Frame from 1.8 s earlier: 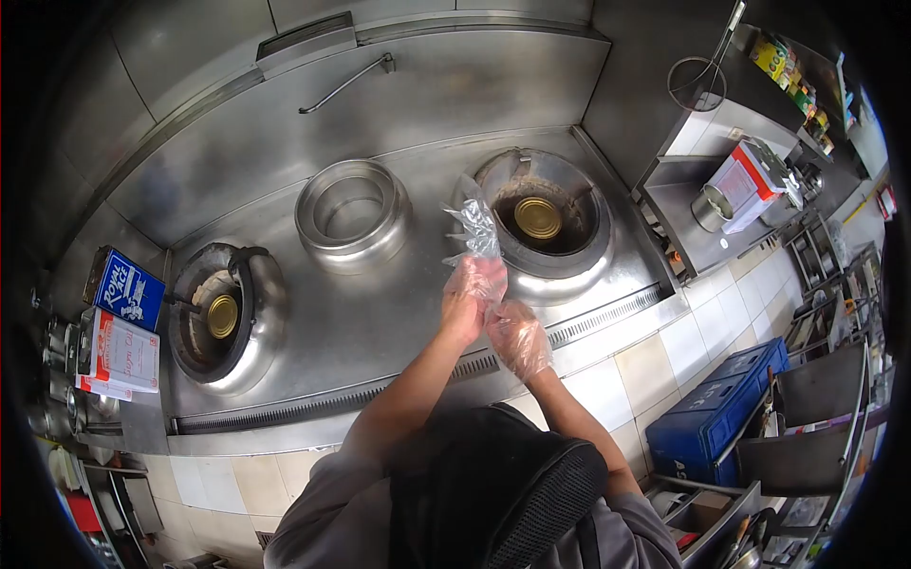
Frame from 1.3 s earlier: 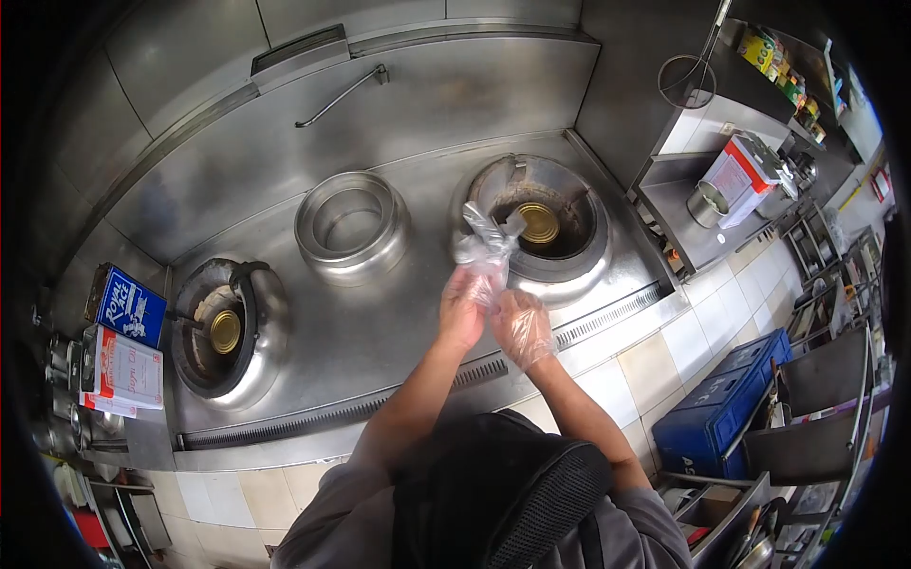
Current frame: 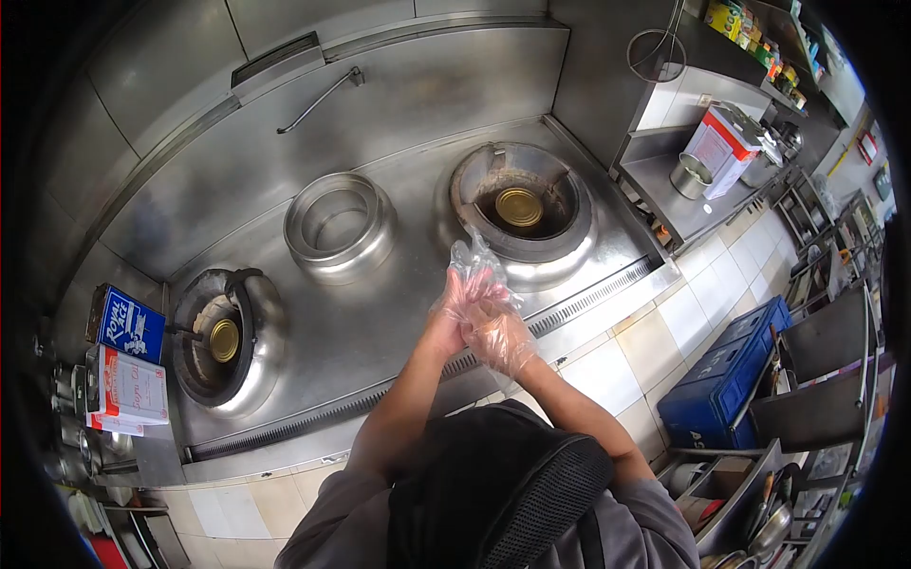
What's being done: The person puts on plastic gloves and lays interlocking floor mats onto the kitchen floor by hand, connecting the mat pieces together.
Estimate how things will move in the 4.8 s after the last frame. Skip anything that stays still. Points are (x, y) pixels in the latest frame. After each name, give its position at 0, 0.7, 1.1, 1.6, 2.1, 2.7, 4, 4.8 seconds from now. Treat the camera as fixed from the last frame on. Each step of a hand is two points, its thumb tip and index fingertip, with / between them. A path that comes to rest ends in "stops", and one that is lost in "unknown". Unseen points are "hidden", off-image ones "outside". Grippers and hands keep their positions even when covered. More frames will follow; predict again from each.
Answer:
left hand: (451, 270)/(490, 270) (482, 276)/(513, 272) (486, 277)/(510, 267) (490, 279)/(516, 271) (488, 284)/(526, 280) (495, 279)/(535, 276) (491, 278)/(536, 273) (503, 277)/(542, 279)
right hand: (469, 324)/(469, 318) (494, 344)/(498, 339) (497, 348)/(501, 339) (498, 351)/(502, 343) (507, 352)/(508, 343) (512, 349)/(514, 345) (582, 300)/(594, 292) (569, 303)/(565, 300)

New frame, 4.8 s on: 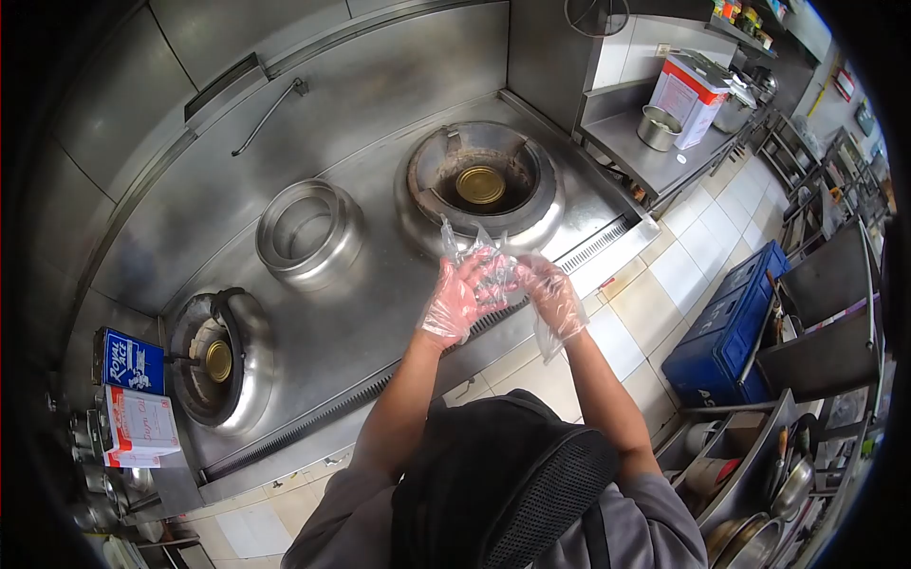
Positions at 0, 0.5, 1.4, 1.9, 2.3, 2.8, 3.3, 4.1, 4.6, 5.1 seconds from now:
left hand: (441, 255)/(488, 252) (452, 261)/(495, 255) (453, 249)/(485, 236) (465, 271)/(490, 264) (457, 274)/(503, 282) (468, 269)/(505, 271) (526, 284)/(543, 276) (616, 350)/(635, 384) (670, 394)/(666, 402) (673, 471)/(669, 468)
right hand: (520, 272)/(518, 270) (528, 279)/(527, 276) (476, 343)/(479, 336) (463, 359)/(464, 351) (464, 363)/(463, 358) (468, 365)/(466, 359) (481, 364)/(483, 365) (540, 412)/(544, 411) (647, 456)/(638, 455) (696, 467)/(680, 454)

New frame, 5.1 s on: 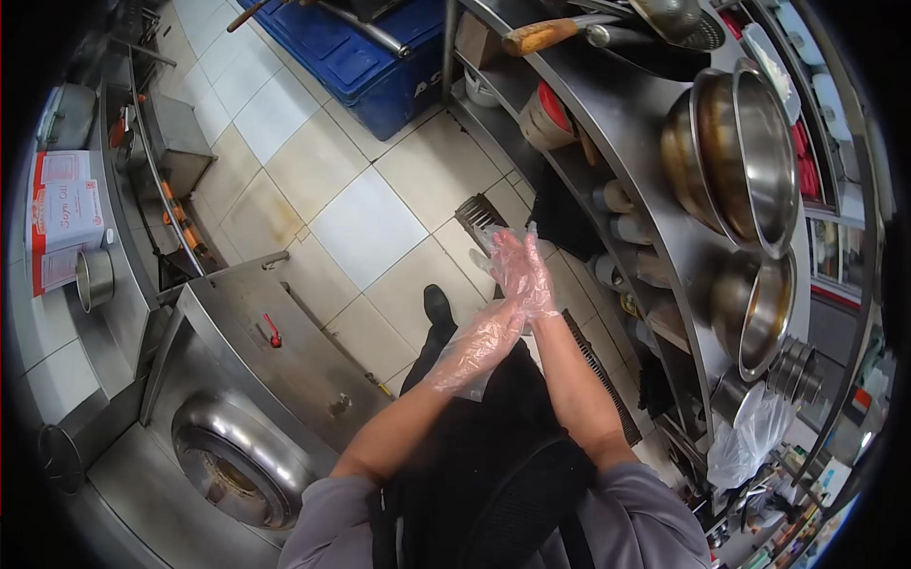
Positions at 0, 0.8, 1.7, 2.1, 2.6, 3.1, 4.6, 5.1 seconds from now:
black interlocking mat tile: (564, 213) (567, 210) (532, 202) (442, 204) (385, 210) (384, 209) (362, 218) (362, 218)
left hand: (525, 322)/(519, 316) (542, 218)/(535, 203) (496, 209)/(497, 199) (413, 219)/(415, 213) (414, 240)/(398, 217) (391, 246)/(382, 224) (550, 206)/(548, 200) (536, 213)/(542, 208)
right hand: (533, 235)/(501, 232) (593, 237)/(598, 237) (568, 245)/(568, 242) (484, 218)/(484, 219) (494, 252)/(497, 253) (566, 239)/(561, 241) (559, 239)/(556, 240) (586, 266)/(573, 251)

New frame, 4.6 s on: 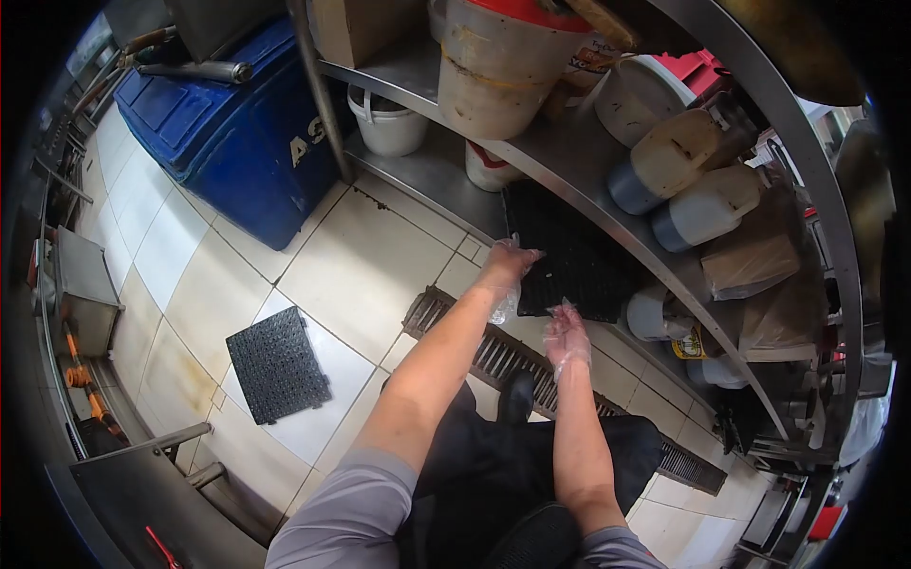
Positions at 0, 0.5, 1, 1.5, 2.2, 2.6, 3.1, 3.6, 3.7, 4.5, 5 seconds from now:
black interlocking mat tile: (278, 364) (278, 364) (278, 364) (282, 365) (285, 374) (284, 396) stops
black interlocking mat tile: (567, 256) (564, 257) (419, 311) (352, 320) (357, 323) (306, 344) (329, 334) (316, 331) (317, 330) (339, 321) (335, 324)
left hand: (541, 252)/(532, 247) (525, 270)/(528, 261) (364, 294)/(365, 278) (284, 409)/(249, 393) (304, 406)/(264, 397) (310, 424)/(272, 425) (321, 380)/(306, 377) (330, 391)/(319, 387) (328, 392)/(316, 389) (307, 388)/(275, 384) (316, 383)/(277, 378)
right hand: (570, 303)/(567, 307) (634, 324)/(603, 310) (483, 318)/(477, 313) (384, 327)/(378, 326) (365, 301)/(363, 288) (292, 359)/(275, 345) (378, 322)/(389, 320) (341, 313)/(357, 303) (341, 310)/(356, 300) (356, 307)/(375, 290) (346, 320)/(366, 299)

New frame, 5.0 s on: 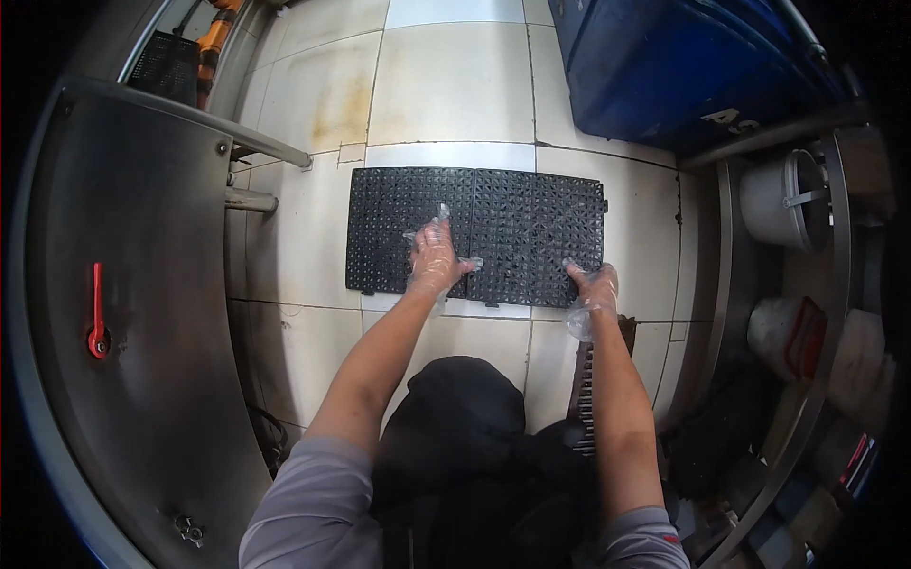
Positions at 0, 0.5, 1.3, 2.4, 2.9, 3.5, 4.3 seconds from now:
black interlocking mat tile: (716, 430) (716, 430) (716, 430) (667, 344) (634, 287) (640, 254) (645, 256)
left hand: (473, 269)/(443, 218) (471, 275)/(443, 217) (483, 273)/(489, 206) (595, 338)/(578, 300) (605, 228)/(593, 207) (526, 299)/(550, 260) (526, 301)/(550, 260)
right hand: (570, 266)/(598, 269) (571, 273)/(610, 261) (667, 483)/(665, 476) (680, 412)/(695, 397) (631, 345)/(635, 335) (626, 301)/(632, 298) (628, 300)/(632, 298)

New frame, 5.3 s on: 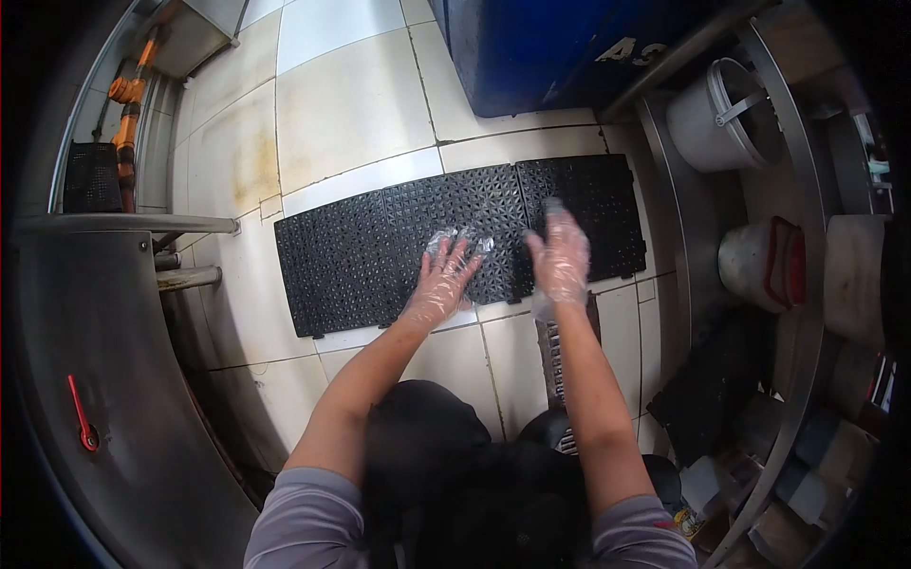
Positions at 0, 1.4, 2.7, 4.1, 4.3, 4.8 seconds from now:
black interlocking mat tile: (707, 381) (707, 381) (707, 381) (640, 372) (533, 369) (420, 404)
right hand: (534, 238)/(555, 217) (602, 309)/(617, 303) (585, 396)/(584, 388) (697, 432)/(686, 406) (613, 413)/(605, 386) (473, 419)/(464, 402)

